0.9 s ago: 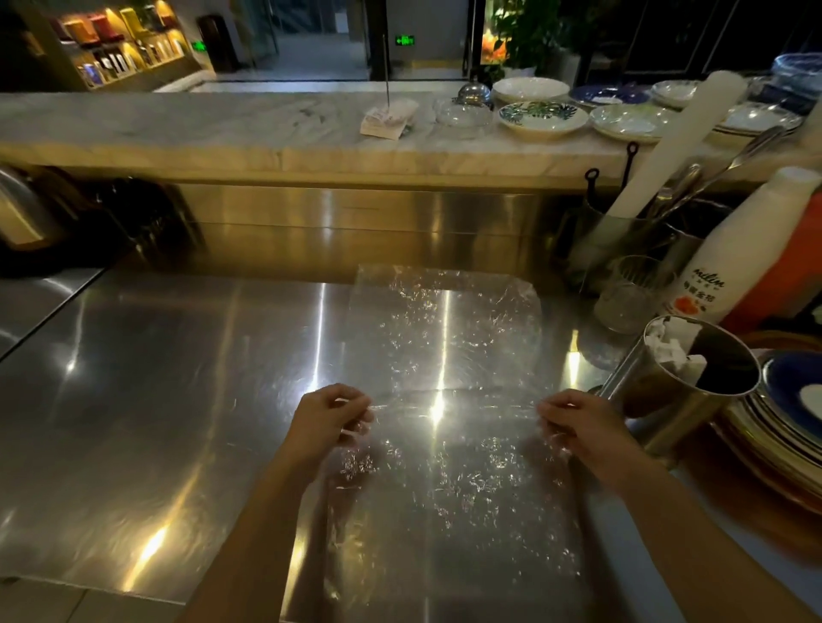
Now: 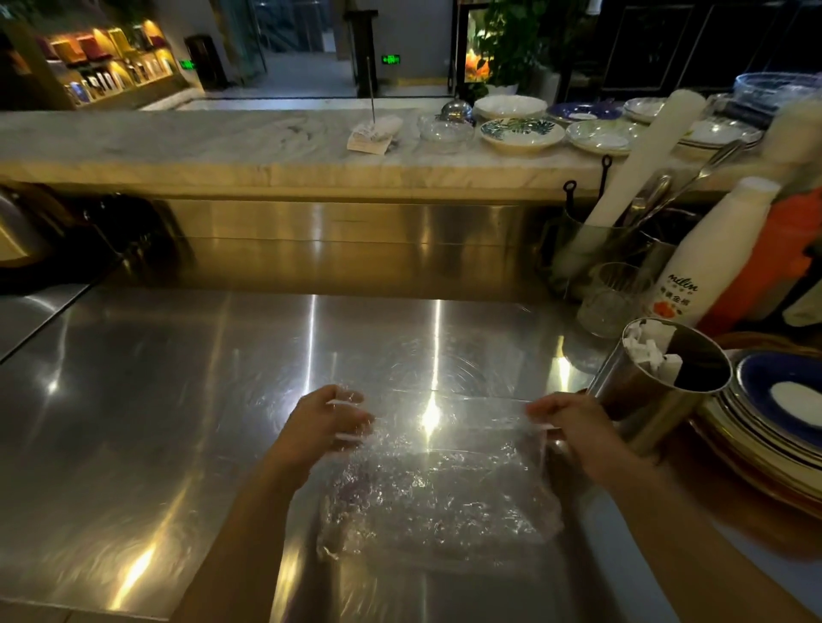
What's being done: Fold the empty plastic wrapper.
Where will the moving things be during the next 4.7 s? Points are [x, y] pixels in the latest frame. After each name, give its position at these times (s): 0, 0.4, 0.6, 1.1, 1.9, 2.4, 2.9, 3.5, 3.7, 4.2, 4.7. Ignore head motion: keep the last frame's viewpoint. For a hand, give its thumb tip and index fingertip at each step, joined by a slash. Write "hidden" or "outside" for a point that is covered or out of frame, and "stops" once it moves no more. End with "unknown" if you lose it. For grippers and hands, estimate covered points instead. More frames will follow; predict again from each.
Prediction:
clear plastic wrapper: [441, 475] [435, 441] [436, 410] [455, 366] [458, 366] [457, 428] [479, 469] [446, 379] [446, 389] [447, 412] [453, 419]
left hand: [367, 414]/[365, 402] [405, 353]/[418, 347] [391, 313]/[394, 309] [429, 357]/[419, 337] [406, 360]/[411, 355] [386, 393]/[394, 390] [464, 456]/[476, 404] [442, 359]/[433, 352] [441, 367]/[428, 357] [434, 398]/[403, 355] [437, 386]/[423, 362]
right hand: [546, 417]/[525, 412] [466, 401]/[459, 371] [482, 385]/[479, 380] [504, 353]/[499, 345] [509, 365]/[498, 360] [527, 394]/[513, 395] [499, 391]/[473, 397] [488, 345]/[498, 314] [473, 376]/[495, 333] [473, 392]/[487, 364] [476, 388]/[486, 376]

